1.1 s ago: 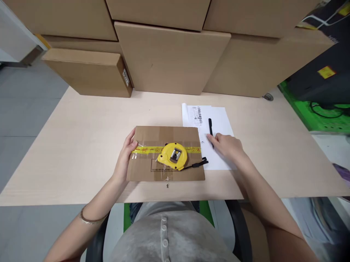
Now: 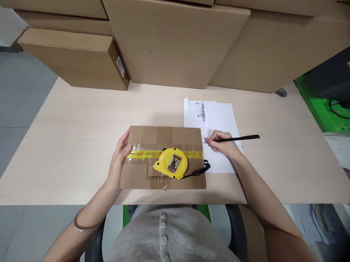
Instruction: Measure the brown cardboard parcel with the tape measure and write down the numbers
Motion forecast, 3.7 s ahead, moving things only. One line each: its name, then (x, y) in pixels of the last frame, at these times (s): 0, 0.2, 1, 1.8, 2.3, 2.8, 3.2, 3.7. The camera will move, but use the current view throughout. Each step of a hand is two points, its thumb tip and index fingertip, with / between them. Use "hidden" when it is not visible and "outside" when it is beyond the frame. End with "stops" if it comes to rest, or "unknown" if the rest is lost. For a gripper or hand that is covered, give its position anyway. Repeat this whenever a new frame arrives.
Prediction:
yellow tape measure: (172, 163) (172, 163) (172, 163) (172, 163) (172, 163) (172, 163) (148, 171) (144, 157)
black pen: (234, 139) (233, 138) (233, 138) (232, 138) (210, 134) (188, 135) stops
left hand: (130, 142)/(130, 129) (130, 142)/(131, 128) (131, 142)/(132, 128) (131, 143)/(132, 129) (129, 147)/(129, 128) (118, 146)/(139, 137) (113, 144)/(140, 139) (129, 153)/(140, 141)
right hand: (202, 139)/(213, 143) (202, 139)/(213, 144) (202, 139)/(213, 143) (202, 141)/(214, 144) (204, 139)/(217, 150) (190, 152)/(191, 139) (146, 184)/(147, 158) (146, 165)/(135, 148)

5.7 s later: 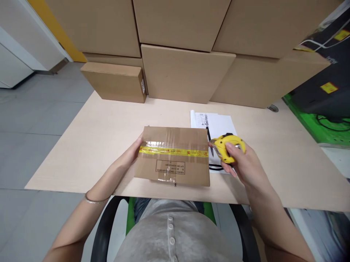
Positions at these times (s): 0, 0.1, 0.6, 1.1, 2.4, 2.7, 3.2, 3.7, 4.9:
brown SF Express cardboard parcel with yellow tape: (174, 155) (175, 147) (179, 149) (178, 156) (178, 149) (177, 153) (173, 141) (178, 153) (190, 154)
yellow tape measure: (230, 148) (240, 157) (249, 154) (145, 139) (206, 140) (164, 147) (222, 128) (205, 116) (216, 117)
left hand: (141, 135)/(155, 127) (131, 131)/(150, 121) (142, 148)/(146, 137) (124, 137)/(147, 133) (142, 138)/(148, 135) (133, 145)/(147, 137) (147, 164)/(147, 143) (145, 152)/(158, 132) (171, 126)/(174, 120)
right hand: (223, 143)/(222, 149) (228, 150)/(230, 153) (235, 155)/(237, 143) (139, 146)/(132, 136) (196, 150)/(194, 132) (160, 155)/(160, 138) (216, 120)/(218, 130) (194, 118)/(201, 111) (205, 128)/(206, 119)

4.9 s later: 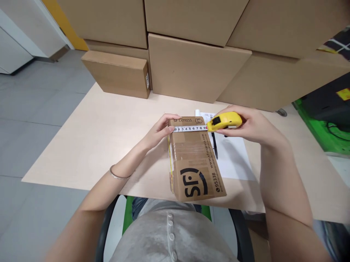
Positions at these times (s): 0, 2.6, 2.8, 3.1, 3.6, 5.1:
brown SF Express cardboard parcel with yellow tape: (194, 158) (180, 152) stops
yellow tape measure: (226, 121) (187, 156) stops
black pen: (214, 145) (214, 145) (214, 145) (217, 141) (239, 139) (239, 140)
left hand: (176, 127)/(180, 120) (162, 134)/(168, 131) (162, 135)/(167, 131) (162, 135)/(165, 131) (162, 135)/(164, 135) (162, 136)/(163, 137)
right hand: (213, 132)/(214, 121) (189, 144)/(197, 143) (216, 133)/(222, 143) (214, 148)/(222, 157) (215, 145)/(220, 147) (214, 147)/(220, 149)

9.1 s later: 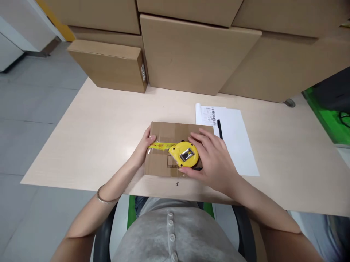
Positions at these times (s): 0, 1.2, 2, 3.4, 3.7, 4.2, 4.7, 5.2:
brown SF Express cardboard parcel with yellow tape: (181, 150) (181, 151) (182, 150) (181, 154) (187, 142) (188, 146) (187, 152) (187, 144)
yellow tape measure: (185, 154) (184, 140) (236, 148) (239, 139) (263, 168) (269, 158) (158, 133) (254, 142)
left hand: (156, 134)/(157, 123) (152, 139)/(161, 132) (150, 139)/(159, 132) (142, 126)/(157, 120) (138, 130)/(150, 113) (143, 135)/(157, 127) (139, 127)/(155, 128) (146, 132)/(156, 127)
right hand: (178, 172)/(183, 139) (179, 148)/(172, 136) (229, 154)/(225, 143) (232, 134)/(231, 147) (258, 166)/(249, 163) (249, 159)/(256, 141) (147, 143)/(142, 129) (240, 151)/(238, 135)

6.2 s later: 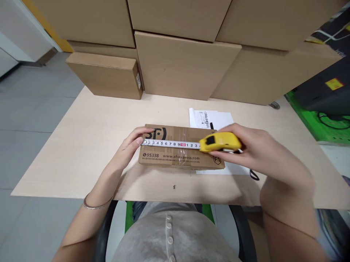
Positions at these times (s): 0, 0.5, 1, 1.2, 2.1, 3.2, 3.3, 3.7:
brown SF Express cardboard parcel with yellow tape: (182, 147) (183, 146) (182, 141) (186, 145) (179, 154) stops
yellow tape measure: (221, 142) (225, 128) (254, 131) (240, 101) (213, 105) (220, 130) stops
left hand: (142, 138)/(151, 131) (141, 142)/(151, 128) (140, 152)/(146, 129) (152, 175)/(160, 154) (132, 161)/(157, 138) (167, 126)/(175, 121) stops
right hand: (212, 151)/(217, 142) (209, 137)/(217, 124) (248, 124)/(240, 133) (241, 91)/(232, 102) (207, 100)/(209, 105) (211, 138)/(213, 130) stops

